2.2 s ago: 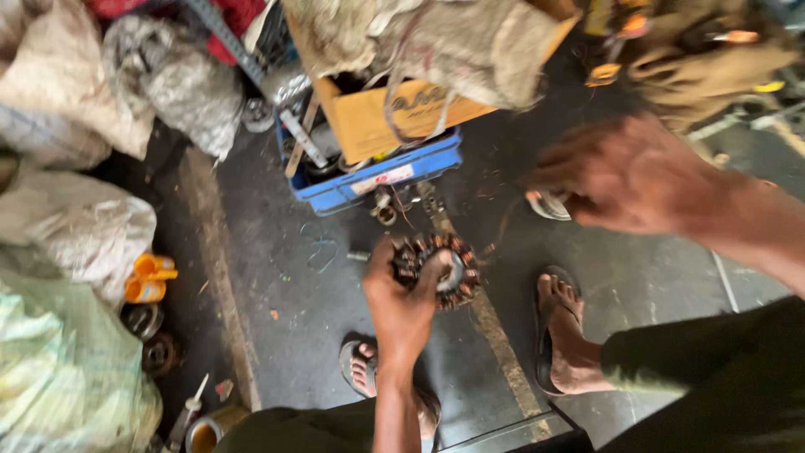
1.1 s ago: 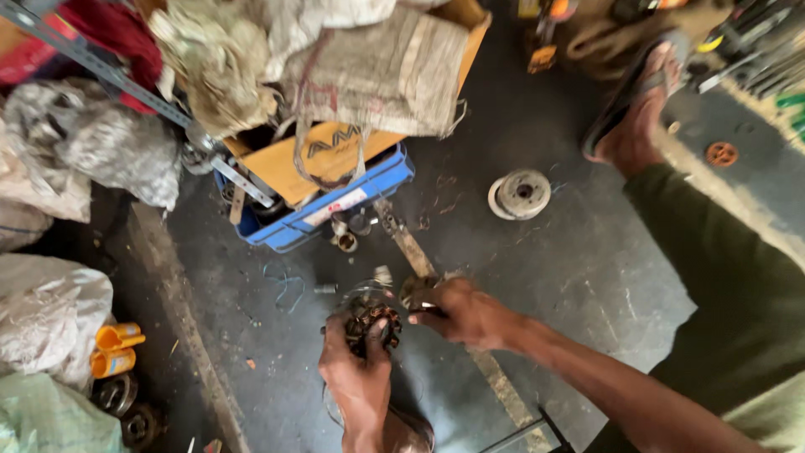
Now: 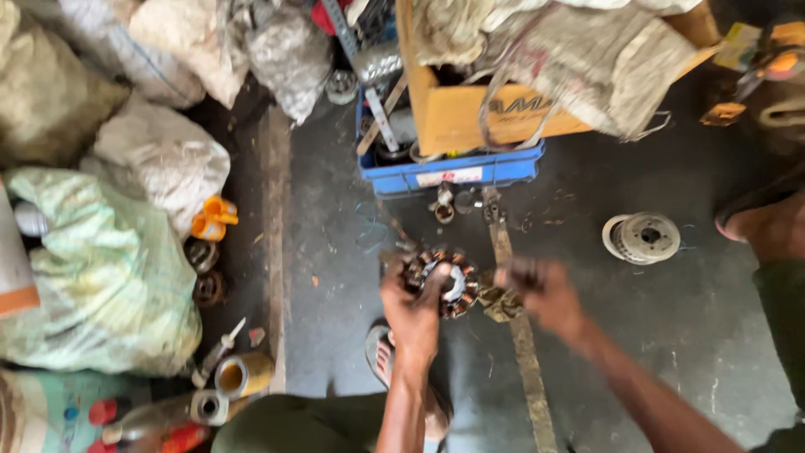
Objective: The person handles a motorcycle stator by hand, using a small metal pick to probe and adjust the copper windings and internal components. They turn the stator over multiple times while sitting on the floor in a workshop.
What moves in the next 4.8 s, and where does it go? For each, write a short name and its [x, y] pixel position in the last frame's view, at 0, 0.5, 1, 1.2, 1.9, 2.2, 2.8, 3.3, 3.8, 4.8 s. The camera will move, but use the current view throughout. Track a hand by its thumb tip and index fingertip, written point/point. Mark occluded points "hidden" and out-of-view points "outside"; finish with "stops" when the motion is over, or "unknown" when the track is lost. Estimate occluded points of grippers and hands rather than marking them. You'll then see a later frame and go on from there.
motorcycle stator with copper windings: [440, 281] [419, 266] [422, 262] [430, 268] [428, 268] [422, 265] [428, 267] [431, 272] [423, 276] [413, 268]
left hand: [445, 266]/[431, 258] [420, 248]/[407, 251] [423, 247]/[404, 246] [437, 254]/[416, 248] [433, 251]/[418, 249] [431, 247]/[416, 243] [434, 254]/[410, 246] [439, 260]/[423, 255] [429, 261]/[410, 257] [417, 251]/[397, 257]
right hand: [501, 278]/[497, 273] [495, 323]/[487, 328] [471, 284]/[478, 293] [488, 262]/[487, 265] [505, 248]/[506, 251] [536, 249]/[557, 265] [474, 308]/[469, 301] [498, 250]/[499, 256] [483, 245]/[480, 247] [529, 333]/[522, 329]

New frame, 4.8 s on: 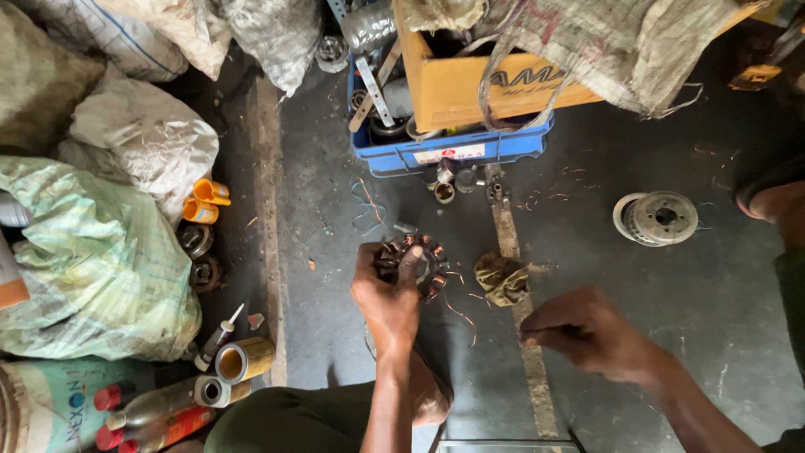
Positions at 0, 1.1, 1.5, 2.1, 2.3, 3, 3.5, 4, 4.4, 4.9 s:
motorcycle stator with copper windings: [413, 267] [402, 270] [410, 266] [403, 269] [408, 274] [403, 263] [408, 272] [392, 266] [401, 270] [396, 263]
left hand: [416, 250]/[396, 256] [402, 252]/[390, 252] [412, 253]/[394, 250] [408, 250]/[387, 253] [413, 255]/[396, 255] [407, 247]/[381, 248] [413, 255]/[400, 254] [395, 246]/[383, 251] [407, 250]/[390, 256] [398, 250]/[372, 254]
right hand: [533, 336]/[525, 332] [509, 267]/[508, 265] [465, 278]/[471, 276] [468, 290]/[476, 300] [476, 234]/[481, 239] [495, 294]/[488, 300] [508, 210]/[502, 211] [527, 283]/[520, 274] [571, 215]/[562, 224] [498, 285]/[488, 264]

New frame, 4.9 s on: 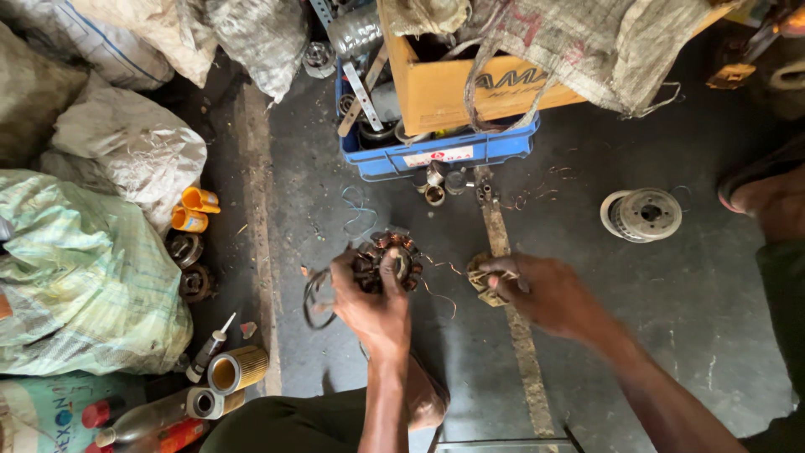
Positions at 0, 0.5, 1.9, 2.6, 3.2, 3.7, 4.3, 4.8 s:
motorcycle stator with copper windings: [387, 264] [385, 264] [375, 269] [392, 280] [399, 279] [403, 281] [415, 283] [419, 286]
left hand: [389, 251]/[364, 256] [383, 249]/[363, 251] [367, 250]/[365, 249] [386, 256]/[390, 252] [395, 254]/[397, 244] [401, 256]/[401, 251] [411, 255]/[425, 249] [421, 263]/[422, 254]
right hand: [491, 284]/[480, 262] [439, 269]/[438, 272] [480, 277]/[484, 288] [512, 272]/[505, 272] [465, 286]/[461, 271] [475, 285]/[464, 274] [466, 333]/[483, 339] [475, 309]/[475, 305]

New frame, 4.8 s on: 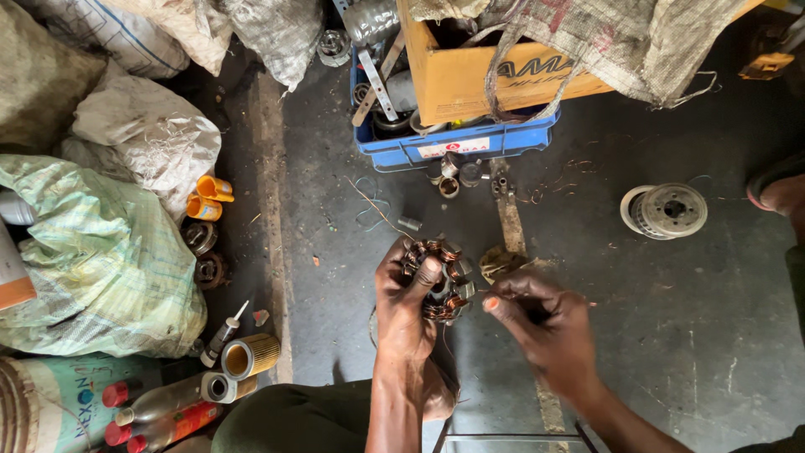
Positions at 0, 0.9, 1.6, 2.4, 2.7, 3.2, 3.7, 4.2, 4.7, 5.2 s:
motorcycle stator with copper windings: [434, 279] [442, 269] [443, 272] [447, 273] [450, 278] [435, 271] [441, 278] [439, 277] [445, 281] [439, 275]
small metal pick with green handle: hidden [515, 289] [497, 283] [491, 281] [512, 257] [514, 274] [511, 264] [532, 311] [516, 292] [525, 273]
left hand: [436, 256]/[437, 247] [446, 253]/[421, 246] [451, 252]/[429, 247] [458, 255]/[430, 250] [461, 261]/[433, 253] [438, 252]/[417, 252] [448, 259]/[432, 255] [442, 253]/[432, 257] [452, 261]/[438, 259] [445, 256]/[437, 255]
right hand: [490, 304]/[490, 301] [536, 324]/[515, 278] [527, 305]/[500, 271] [493, 289]/[496, 270] [501, 281]/[504, 267] [520, 296]/[524, 264] [512, 287]/[500, 268] [508, 309]/[500, 274] [494, 299]/[488, 280] [504, 289]/[489, 269]

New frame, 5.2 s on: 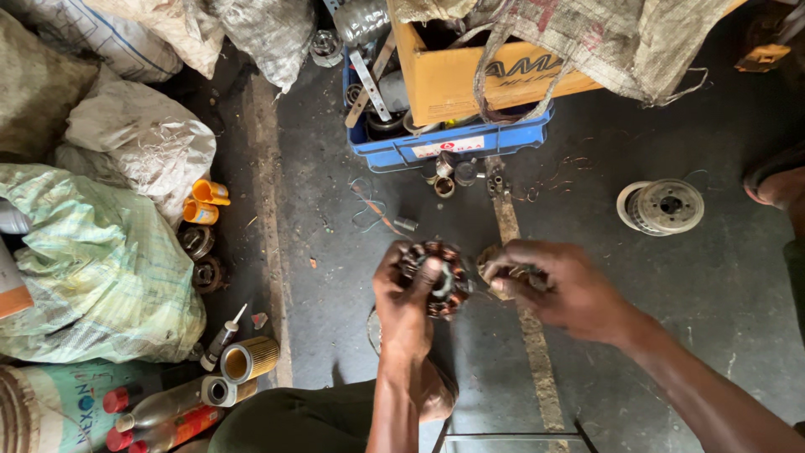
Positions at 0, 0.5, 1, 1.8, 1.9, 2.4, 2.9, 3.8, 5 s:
motorcycle stator with copper windings: [433, 278] [438, 282] [440, 289] [435, 285] [436, 283] [447, 282] [430, 276] [403, 278] [400, 266]
small metal pick with green handle: [518, 273] [516, 317] [527, 291] [502, 298] [501, 293] [512, 232] [527, 305] [614, 252] hidden
left hand: [438, 258]/[431, 258] [443, 265]/[425, 256] [445, 269]/[433, 264] [444, 266]/[430, 256] [444, 264]/[429, 255] [463, 267]/[444, 256] [436, 257]/[422, 256] [405, 258]/[402, 254] [400, 252]/[379, 258]
right hand: [498, 290]/[483, 271] [493, 294]/[487, 280] [488, 301]/[477, 291] [494, 310]/[493, 293] [499, 305]/[498, 285] [488, 256]/[487, 253] [503, 324]/[494, 321] [568, 270]/[558, 264] [738, 145]/[745, 126]

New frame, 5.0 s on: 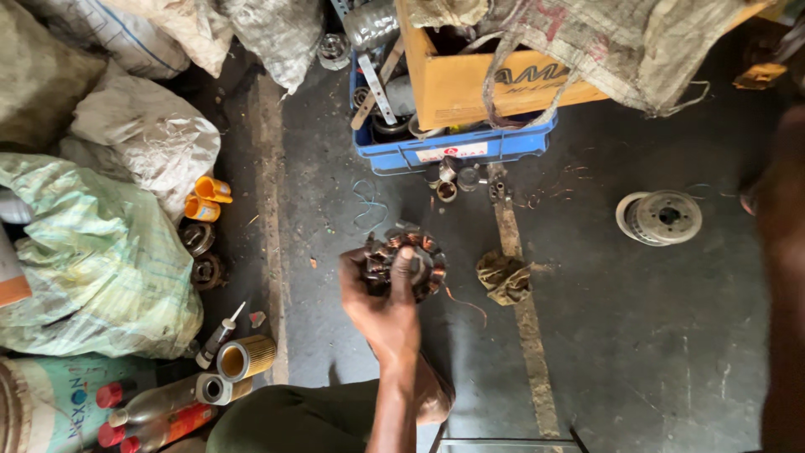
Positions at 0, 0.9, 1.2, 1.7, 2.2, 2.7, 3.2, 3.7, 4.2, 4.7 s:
motorcycle stator with copper windings: [405, 264] [431, 272] [434, 269] [433, 269] [435, 267] [438, 270] [430, 264] [438, 267] [427, 266] [427, 263]
small metal pick with green handle: hidden [514, 310] [537, 297] [531, 255] [495, 300] [493, 306] [509, 306] [535, 303] [550, 275] [516, 309]
left hand: [406, 250]/[384, 256] [433, 254]/[413, 263] [435, 247]/[415, 255] [427, 246]/[421, 252] [433, 248]/[418, 254] [438, 252]/[416, 254] [430, 246]/[411, 260] [444, 253]/[418, 262] [421, 252]/[405, 259] [425, 247]/[405, 256]
right hand: [750, 153]/[757, 134] [483, 317]/[476, 309] [498, 302]/[494, 313] [547, 259]/[517, 272] [500, 310]/[484, 319] [503, 312]/[486, 337] [477, 337]/[493, 336] [481, 295]/[483, 290] [498, 276]/[496, 274] [489, 311]/[487, 306]

